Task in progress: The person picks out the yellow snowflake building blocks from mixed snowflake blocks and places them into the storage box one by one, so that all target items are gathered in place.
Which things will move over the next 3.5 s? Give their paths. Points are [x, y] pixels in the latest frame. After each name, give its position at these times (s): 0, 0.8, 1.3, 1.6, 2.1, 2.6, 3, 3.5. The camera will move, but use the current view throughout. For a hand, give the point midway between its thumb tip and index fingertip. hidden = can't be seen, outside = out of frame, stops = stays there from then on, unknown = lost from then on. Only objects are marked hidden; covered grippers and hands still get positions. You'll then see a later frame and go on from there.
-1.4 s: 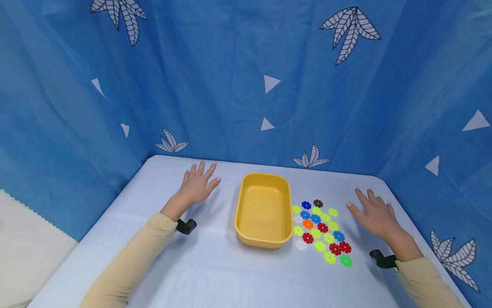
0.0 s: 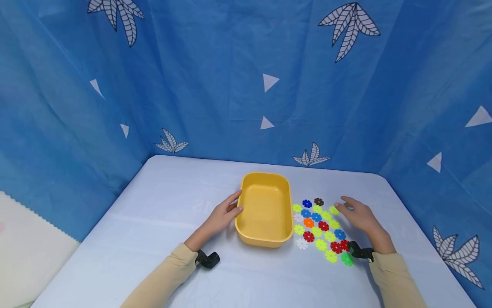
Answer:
right hand: [342, 204] [339, 209] stops

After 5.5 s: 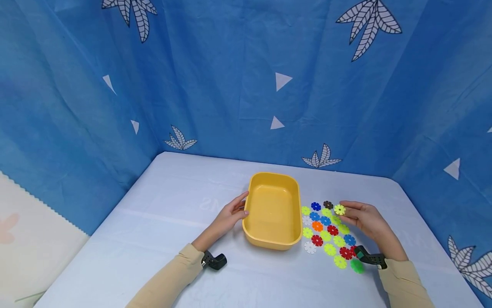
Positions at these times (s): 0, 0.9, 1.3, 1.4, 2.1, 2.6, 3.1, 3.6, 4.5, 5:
yellow snowflake block: [340, 210] [329, 204] [311, 189] [306, 187] [275, 179] [265, 180] [263, 184] [258, 193] stops
right hand: [344, 208] [333, 202] [315, 187] [309, 184] [278, 177] [266, 178] [266, 183] [263, 189] [264, 188] [268, 188]

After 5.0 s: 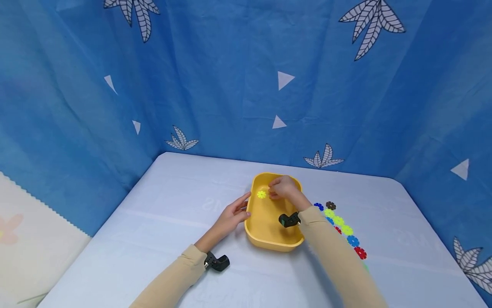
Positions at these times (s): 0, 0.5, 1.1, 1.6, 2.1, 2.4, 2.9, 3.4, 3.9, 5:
right hand: [269, 189] [284, 182] [318, 183] [332, 200] [335, 207] [334, 209] [330, 214] stops

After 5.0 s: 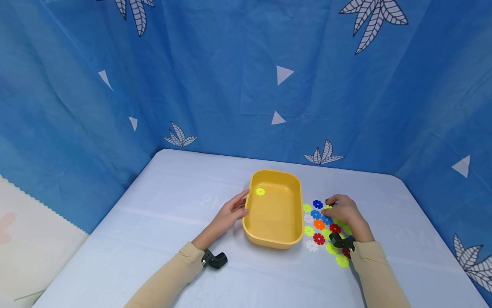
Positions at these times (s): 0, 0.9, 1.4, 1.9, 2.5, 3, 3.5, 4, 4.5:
yellow snowflake block: [328, 208] [332, 204] [332, 201] [330, 201] [329, 200] [329, 200] [329, 202] [319, 197] [296, 182]
right hand: [328, 211] [328, 204] [328, 197] [328, 197] [328, 196] [328, 197] [327, 198] [318, 192] [295, 178]

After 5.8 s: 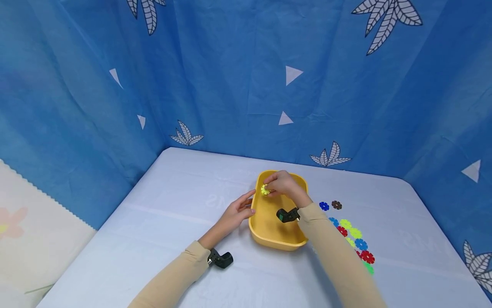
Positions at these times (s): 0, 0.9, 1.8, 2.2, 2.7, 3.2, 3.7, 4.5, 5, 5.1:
yellow snowflake block: [265, 189] [264, 199] stops
right hand: [264, 188] [261, 195] [265, 185] [265, 185] [266, 183] [293, 174] [319, 181] [317, 197] [315, 205] [313, 206]

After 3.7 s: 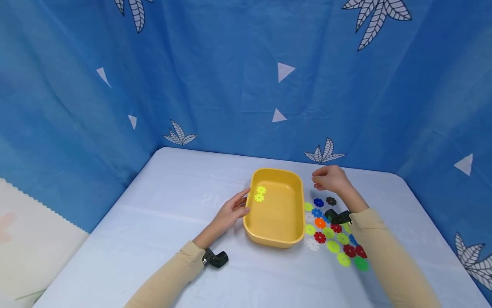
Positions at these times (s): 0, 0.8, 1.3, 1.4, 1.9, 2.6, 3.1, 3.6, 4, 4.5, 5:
yellow snowflake block: [308, 207] [308, 207] [308, 207] [308, 207] [308, 204] [308, 202] [310, 200] [311, 197] [312, 191] [308, 177] [294, 175]
right hand: [313, 178] [311, 194] [309, 202] [308, 203] [306, 207] [307, 209] [308, 205] [309, 201] [309, 191] [306, 175] [291, 173]

